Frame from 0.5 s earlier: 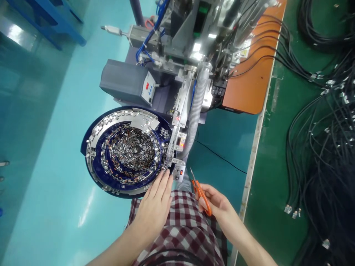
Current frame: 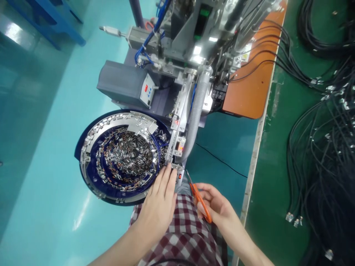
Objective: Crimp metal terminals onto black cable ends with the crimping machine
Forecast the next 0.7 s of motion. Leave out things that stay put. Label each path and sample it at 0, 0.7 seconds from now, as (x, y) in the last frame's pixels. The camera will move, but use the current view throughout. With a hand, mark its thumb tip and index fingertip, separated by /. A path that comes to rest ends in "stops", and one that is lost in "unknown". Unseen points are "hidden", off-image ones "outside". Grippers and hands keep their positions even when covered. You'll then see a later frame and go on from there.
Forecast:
orange-handled scissors: (199, 197) (217, 173)
left hand: (173, 192)/(176, 170) (181, 174)/(183, 153)
right hand: (200, 200)/(197, 187) (211, 170)/(209, 159)

